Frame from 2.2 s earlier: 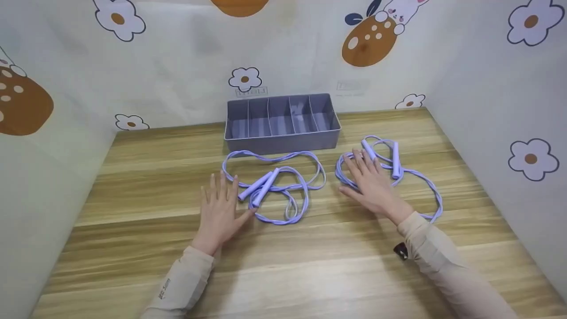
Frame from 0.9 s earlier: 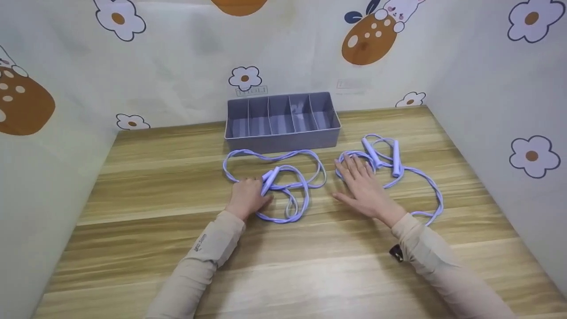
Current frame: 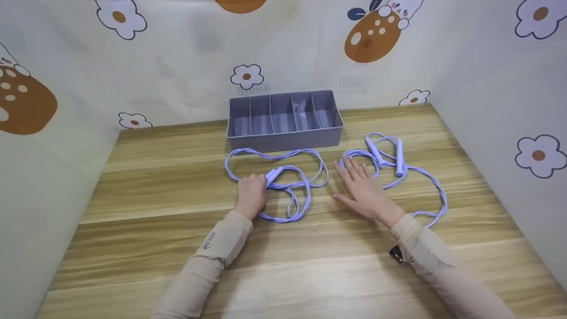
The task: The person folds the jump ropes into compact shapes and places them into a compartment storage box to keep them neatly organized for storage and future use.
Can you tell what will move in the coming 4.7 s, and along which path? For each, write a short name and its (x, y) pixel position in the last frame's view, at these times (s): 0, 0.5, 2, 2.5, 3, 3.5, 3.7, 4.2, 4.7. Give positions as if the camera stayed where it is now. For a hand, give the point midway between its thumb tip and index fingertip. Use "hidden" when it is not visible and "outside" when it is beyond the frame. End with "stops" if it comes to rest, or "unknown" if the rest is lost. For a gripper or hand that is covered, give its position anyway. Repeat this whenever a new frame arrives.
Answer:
lavender jump rope: (273, 178) (272, 177) (281, 174) (281, 168) (274, 158) (268, 152) (269, 152) (275, 157) (289, 177)
left hand: (258, 191) (254, 187) (269, 188) (275, 182) (271, 172) (268, 163) (269, 163) (276, 168) (282, 193)

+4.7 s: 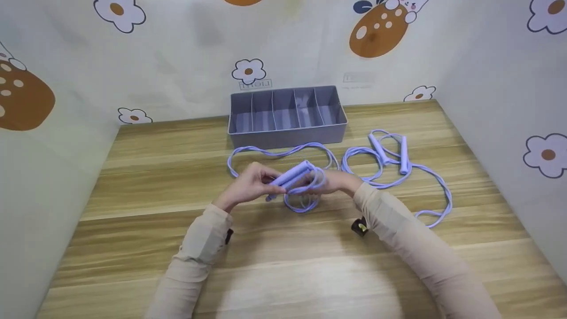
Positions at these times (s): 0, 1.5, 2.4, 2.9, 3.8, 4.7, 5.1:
lavender jump rope: (291, 175) (277, 165) (276, 165) (274, 162) (293, 193) (291, 203) (288, 192)
left hand: (284, 191) (268, 183) (272, 182) (269, 179) (283, 211) (283, 215) (281, 205)
right hand: (294, 195) (274, 178) (283, 187) (290, 200) (291, 185) (287, 171) (284, 160)

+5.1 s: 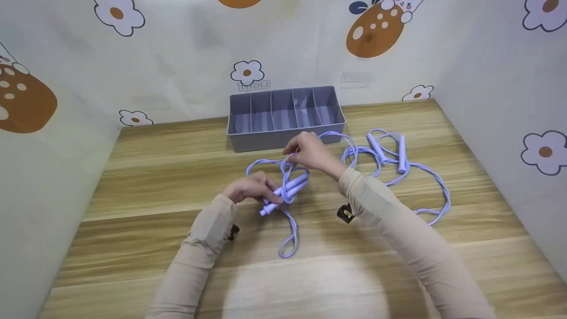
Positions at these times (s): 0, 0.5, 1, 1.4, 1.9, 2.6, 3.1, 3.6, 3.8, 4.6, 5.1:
lavender jump rope: (286, 191) (280, 178) (281, 167) (276, 162) (270, 159) (267, 156) (281, 172) (294, 195) (297, 198) (291, 193) (280, 175)
left hand: (280, 205) (275, 193) (277, 183) (273, 177) (267, 172) (266, 168) (276, 186) (285, 207) (285, 211) (281, 205) (273, 187)
right hand: (282, 160) (283, 164) (291, 175) (289, 188) (294, 188) (298, 191) (295, 186) (297, 175) (296, 171) (288, 164) (284, 157)

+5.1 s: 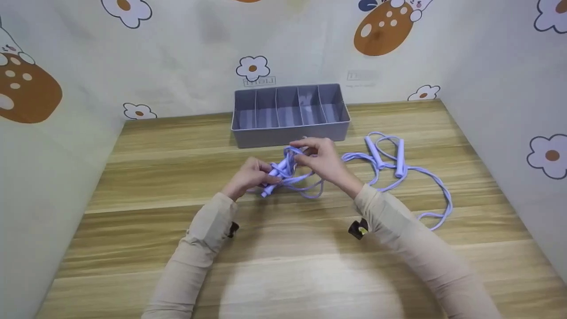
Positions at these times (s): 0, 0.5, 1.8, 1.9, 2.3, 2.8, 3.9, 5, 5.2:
lavender jump rope: (283, 172) (284, 159) (280, 158) (282, 159) (294, 176) (296, 199) (292, 190) (290, 158) (291, 155)
left hand: (276, 184) (277, 173) (273, 172) (275, 175) (282, 195) (280, 213) (280, 203) (286, 172) (285, 169)
right hand: (288, 154) (287, 167) (300, 192) (300, 192) (301, 186) (298, 179) (297, 173) (305, 160) (303, 162)

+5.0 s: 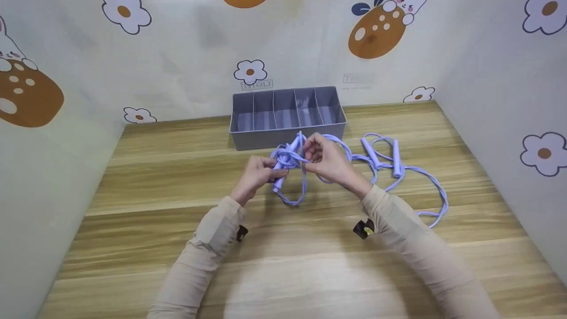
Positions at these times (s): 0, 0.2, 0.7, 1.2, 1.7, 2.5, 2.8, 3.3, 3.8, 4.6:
lavender jump rope: (287, 159) (288, 156) (282, 147) (269, 141) (281, 151) (309, 201) (304, 207) (295, 185) (291, 172) (283, 156)
left hand: (283, 173) (282, 170) (278, 160) (266, 155) (276, 165) (295, 211) (290, 215) (281, 198) (277, 188) (273, 172)
right hand: (301, 160) (300, 162) (299, 169) (303, 174) (302, 180) (297, 186) (296, 185) (296, 169) (303, 168) (302, 164)

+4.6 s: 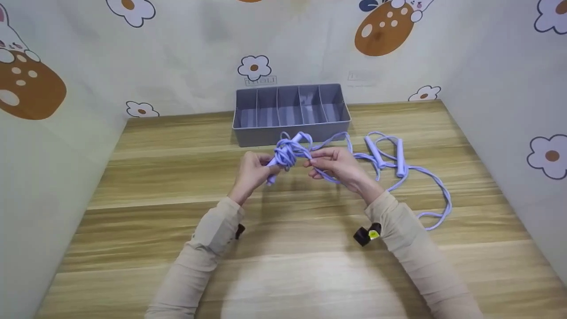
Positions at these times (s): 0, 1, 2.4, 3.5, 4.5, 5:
lavender jump rope: (286, 153) (279, 153) (292, 175) (302, 201) (291, 178) (279, 162)
left hand: (275, 170) (272, 170) (284, 191) (288, 211) (279, 191) (273, 175)
right hand: (305, 162) (301, 173) (303, 185) (305, 188) (291, 161) (285, 154)

